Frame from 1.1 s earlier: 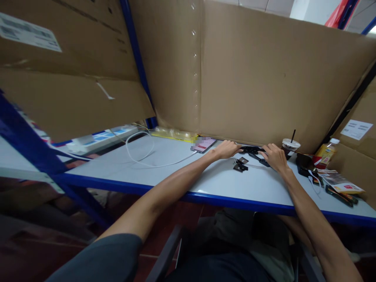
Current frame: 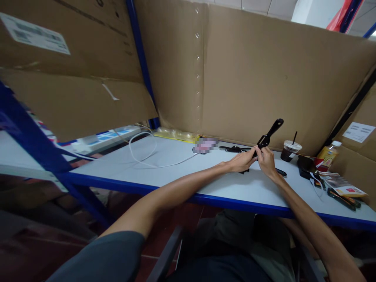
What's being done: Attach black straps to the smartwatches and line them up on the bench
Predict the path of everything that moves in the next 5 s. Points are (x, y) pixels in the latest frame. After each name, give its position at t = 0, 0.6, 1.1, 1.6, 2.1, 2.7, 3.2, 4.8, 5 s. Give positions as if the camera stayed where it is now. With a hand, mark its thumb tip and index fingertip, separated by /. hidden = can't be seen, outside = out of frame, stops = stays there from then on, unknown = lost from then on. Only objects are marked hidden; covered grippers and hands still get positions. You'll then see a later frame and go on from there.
black smartwatch: (264, 141) (278, 145) (272, 158) (270, 160) stops
black smartwatch: hidden hidden (243, 151) (243, 151) (245, 150) (243, 151) (246, 148) (260, 155) (259, 155)
left hand: (256, 159)/(258, 152) (245, 161)/(261, 153) (225, 145)/(234, 135) (229, 149)/(235, 146) (234, 153)/(235, 152) (230, 154)/(234, 150) (234, 151)/(236, 147) (247, 155)/(252, 153) (247, 156)/(252, 153)
right hand: (258, 147)/(255, 152) (282, 148)/(282, 153) (277, 158)/(279, 161) (277, 160)/(280, 161) (278, 159)/(280, 161) (277, 157)/(278, 160) (271, 154)/(274, 157) (274, 235)/(264, 228) (281, 160)/(282, 160)

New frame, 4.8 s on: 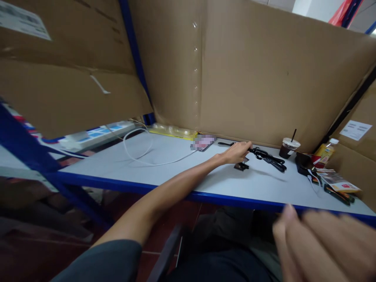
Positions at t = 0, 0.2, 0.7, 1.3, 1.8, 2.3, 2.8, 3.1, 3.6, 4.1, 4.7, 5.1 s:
black smartwatch: (267, 161) (267, 161) (263, 163) (264, 151) (271, 166) (269, 173) (266, 167) (265, 167) (265, 167) (261, 165) (261, 165) (257, 168)
left hand: (245, 153)/(250, 150) (245, 153)/(250, 151) (249, 159)/(254, 158) (265, 158)/(262, 167) (272, 168)/(261, 175) (259, 158)/(259, 163) (260, 166)/(271, 154) (266, 162)/(272, 145) (251, 135)/(267, 150) (252, 139)/(259, 148) (246, 165)/(246, 163) (237, 160)/(238, 160)
right hand: (275, 232)/(264, 225) (279, 158)/(280, 158) (269, 170)/(268, 173) (264, 162)/(262, 169) (281, 165)/(280, 162) (276, 178)/(277, 181) (270, 172)/(269, 174) (267, 171)/(268, 171) (266, 170)/(268, 171) (265, 170)/(267, 171) (265, 170)/(267, 171) (262, 173)/(264, 174)

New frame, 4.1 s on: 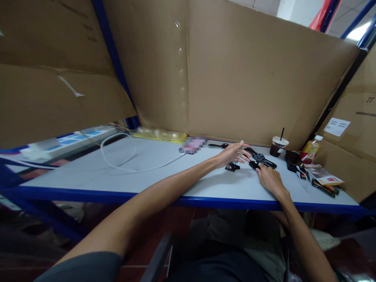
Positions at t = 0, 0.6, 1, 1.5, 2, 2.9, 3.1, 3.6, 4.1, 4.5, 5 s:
black smartwatch: (254, 164) (254, 165) (250, 167) (251, 179) (250, 178) (248, 176) stops
left hand: (243, 139)/(250, 148) (239, 165)/(239, 163) (230, 161)/(231, 161) (253, 178)/(247, 174) (250, 172)/(246, 173) (246, 174)/(248, 174) (246, 173)/(247, 172) (248, 175)/(248, 176) (248, 174)/(244, 174) (249, 172)/(247, 171) (248, 172)/(248, 172)
right hand: (258, 169)/(260, 170) (258, 169)/(260, 170) (255, 173)/(256, 173) (258, 185)/(263, 186) (250, 182)/(255, 187) (253, 181)/(255, 183) stops

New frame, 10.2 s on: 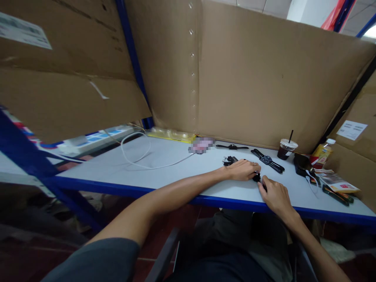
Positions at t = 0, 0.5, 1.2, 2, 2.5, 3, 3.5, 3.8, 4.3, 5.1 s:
black smartwatch: (256, 177) (256, 177) (255, 176) (254, 175) (254, 177) (253, 177) (254, 174) (257, 170) (264, 172) (265, 170)
small black strap piece: hidden hidden hidden hidden hidden (256, 166) (256, 166) (256, 166) (253, 168) (246, 163)
left hand: (254, 173)/(257, 174) (258, 172)/(255, 173) (253, 169)/(254, 170) (251, 166)/(257, 171) (253, 174)/(255, 173) (241, 152)/(242, 153) (235, 153)/(237, 152) (236, 155)/(239, 155) (253, 173)/(258, 174) (239, 155)/(242, 153)
right hand: (261, 183)/(262, 185) (261, 183)/(262, 185) (260, 184)/(261, 185) (260, 184)/(261, 184) (260, 184)/(260, 183) (257, 184)/(262, 185) (261, 184)/(261, 181) (263, 182)/(264, 181) (268, 182)/(270, 180) (271, 179)/(271, 178)

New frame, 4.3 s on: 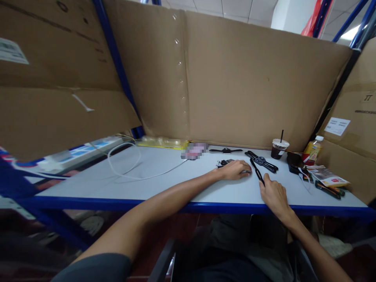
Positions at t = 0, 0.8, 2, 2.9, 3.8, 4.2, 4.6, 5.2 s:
black smartwatch: (258, 173) (260, 170) (254, 164) (257, 163) (259, 170) (260, 171) (251, 175) (251, 177)
black smartwatch: (226, 150) (226, 150) (226, 151) (233, 148) (256, 163) stops
small black strap piece: (247, 169) (241, 165) (241, 165) (241, 165) (241, 165) hidden hidden hidden
left hand: (248, 175)/(253, 176) (234, 157)/(237, 155) (222, 154)/(221, 152) (228, 152)/(224, 152) (243, 164)/(245, 160) (240, 170)/(238, 172) (251, 173)/(253, 168) (251, 176)/(250, 173)
right hand: (263, 182)/(265, 180) (265, 180)/(267, 178) (262, 180)/(263, 172) (264, 178)/(266, 169) (267, 178)/(266, 179) (267, 177)/(266, 178) (258, 182)/(256, 178) (258, 183)/(261, 182)

